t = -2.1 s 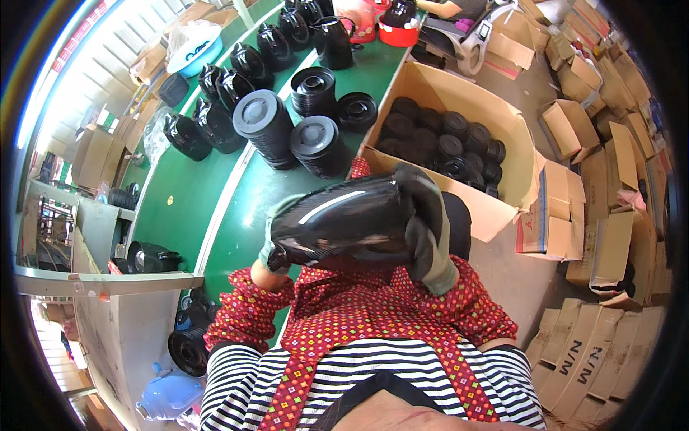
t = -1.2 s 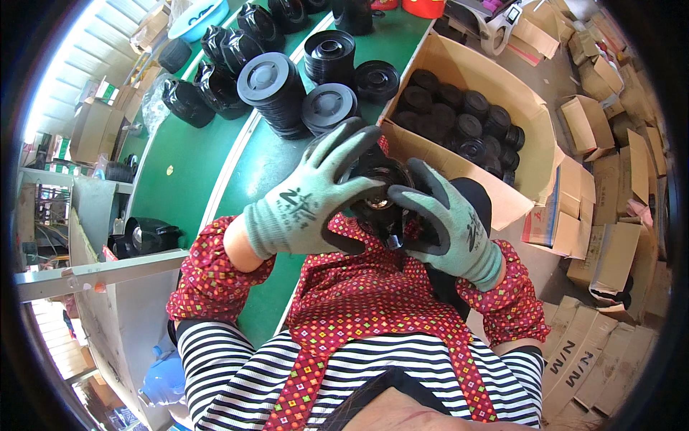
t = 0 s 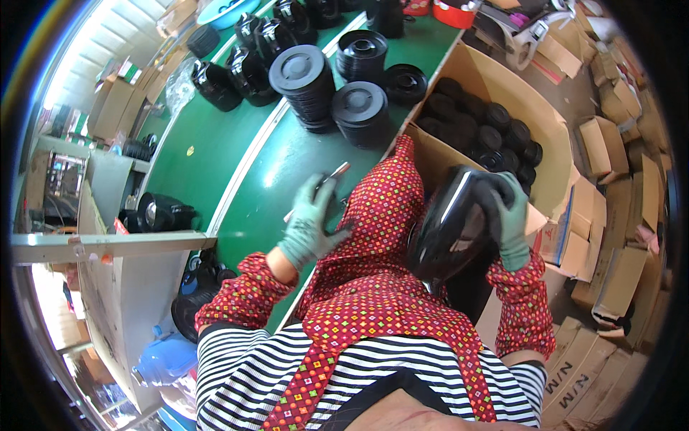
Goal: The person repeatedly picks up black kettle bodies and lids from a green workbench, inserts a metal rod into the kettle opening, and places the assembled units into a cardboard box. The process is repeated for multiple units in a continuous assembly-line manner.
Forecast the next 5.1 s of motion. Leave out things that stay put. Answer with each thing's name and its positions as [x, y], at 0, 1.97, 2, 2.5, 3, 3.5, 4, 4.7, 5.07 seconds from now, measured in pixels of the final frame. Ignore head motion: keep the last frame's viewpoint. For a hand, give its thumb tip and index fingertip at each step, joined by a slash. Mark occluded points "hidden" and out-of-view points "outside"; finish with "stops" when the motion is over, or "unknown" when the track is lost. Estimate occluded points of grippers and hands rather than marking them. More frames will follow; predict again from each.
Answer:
glossy black kettle body: [452, 226] [445, 234] [450, 233] [437, 217] [435, 220] [432, 233] [335, 175] [232, 107] [231, 106]
metal T-handle rod tool: [326, 185] [461, 139] [456, 141] [447, 164] [449, 164] [328, 194] [317, 196] [292, 202] [292, 202]
round black base lid: [481, 192] [449, 224] [448, 223] [430, 213] [434, 202] [438, 194] hidden hidden hidden
left hand: [342, 234]/[329, 177] [459, 145]/[458, 138] [461, 155]/[460, 129] [419, 182]/[431, 171] [427, 167]/[432, 159] [314, 210]/[310, 197] [307, 232]/[301, 199] [227, 117]/[206, 129] [176, 186]/[157, 202]
right hand: [477, 191]/[478, 180] [440, 210]/[441, 175] [441, 210]/[441, 174] [449, 206]/[446, 166] [459, 196]/[459, 155] [446, 218]/[453, 191] [402, 152]/[382, 151] [362, 214]/[357, 188] [360, 214]/[354, 190]

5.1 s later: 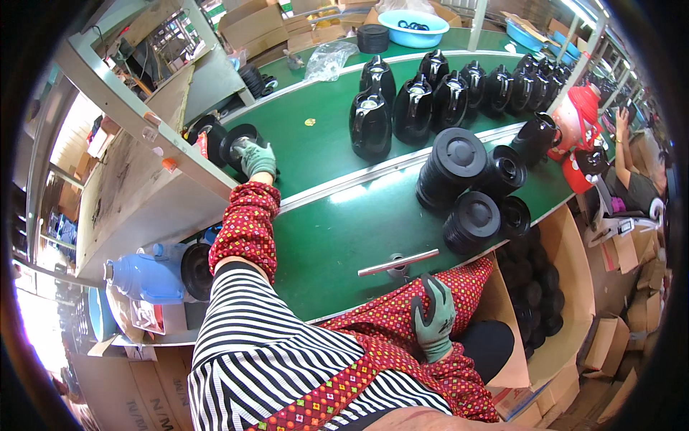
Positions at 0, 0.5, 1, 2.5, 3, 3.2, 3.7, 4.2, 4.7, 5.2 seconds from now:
glossy black kettle body: [243, 148] [371, 195] [455, 297] [437, 307] [452, 325] [463, 330] [470, 331] [470, 327] [468, 323] [454, 340]
round black base lid: [477, 214] [477, 214] [477, 214] [494, 328] [489, 348] [504, 364] [507, 373] [504, 366] [500, 362] [497, 377]
left hand: [271, 142]/[243, 139] [344, 228]/[355, 213] [397, 252]/[406, 208] [399, 318]/[421, 298] [428, 292]/[441, 269] [427, 294]/[436, 269] [432, 306]/[445, 272] [450, 282]/[458, 271] [448, 293]/[461, 278] [451, 291]/[467, 315]
right hand: [416, 299]/[427, 279] [439, 256]/[444, 228] [480, 319]/[472, 290] [476, 353]/[509, 296] [513, 324]/[488, 305] [521, 356]/[529, 304] [517, 370]/[521, 318] [511, 356]/[521, 315] [513, 352]/[513, 311] [447, 394]/[502, 351]

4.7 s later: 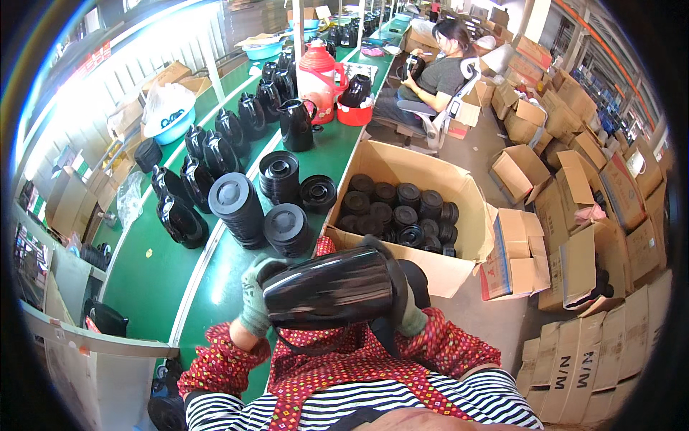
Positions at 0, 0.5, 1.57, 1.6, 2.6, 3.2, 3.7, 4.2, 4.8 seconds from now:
glossy black kettle body: [328, 289] [324, 309] [332, 287] [333, 287] [361, 293] [366, 332] [361, 344] hidden hidden
metal T-handle rod tool: [277, 275] [277, 275] [277, 275] [277, 275] [277, 275] [268, 296] [321, 250] [333, 262] [347, 276]
round black base lid: [393, 284] [370, 299] hidden hidden hidden [363, 291] [354, 279] [347, 281] [339, 283]
left hand: [299, 285]/[297, 268] [305, 282]/[338, 284] [309, 297]/[311, 235] [309, 305]/[315, 240] [375, 352]/[392, 346] [260, 326]/[250, 293] [301, 285]/[304, 253] [401, 284]/[412, 264] [427, 281]/[413, 242]
right hand: [391, 270]/[365, 248] [361, 345]/[343, 282] [340, 327]/[331, 265] [342, 327]/[333, 266] [358, 237]/[341, 246] [377, 271]/[373, 281] [349, 269]/[339, 238] [351, 266]/[344, 262] [345, 277]/[341, 271]

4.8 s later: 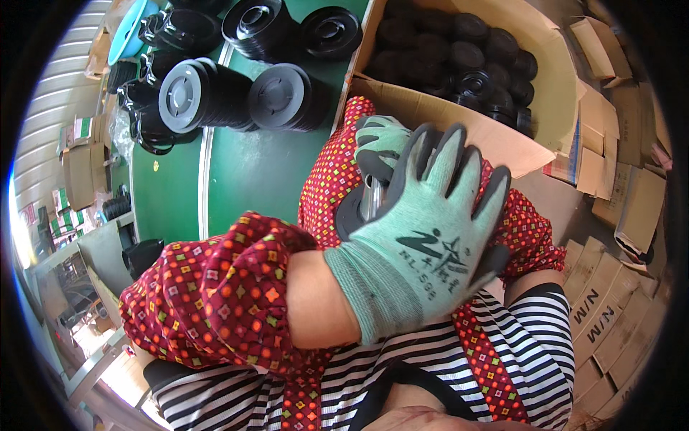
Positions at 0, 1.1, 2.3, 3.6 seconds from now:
glossy black kettle body: hidden [389, 256] [297, 176] [162, 125]
metal T-handle rod tool: [372, 196] [391, 176] hidden [278, 217]
round black base lid: [357, 215] [386, 219] hidden hidden
left hand: [500, 252]/[494, 161] [374, 144]/[386, 129] [236, 283]/[231, 251] [138, 219]/[129, 245]
right hand: [373, 180]/[369, 165] [423, 193]/[406, 139] [293, 144]/[272, 157] [284, 188]/[285, 177]

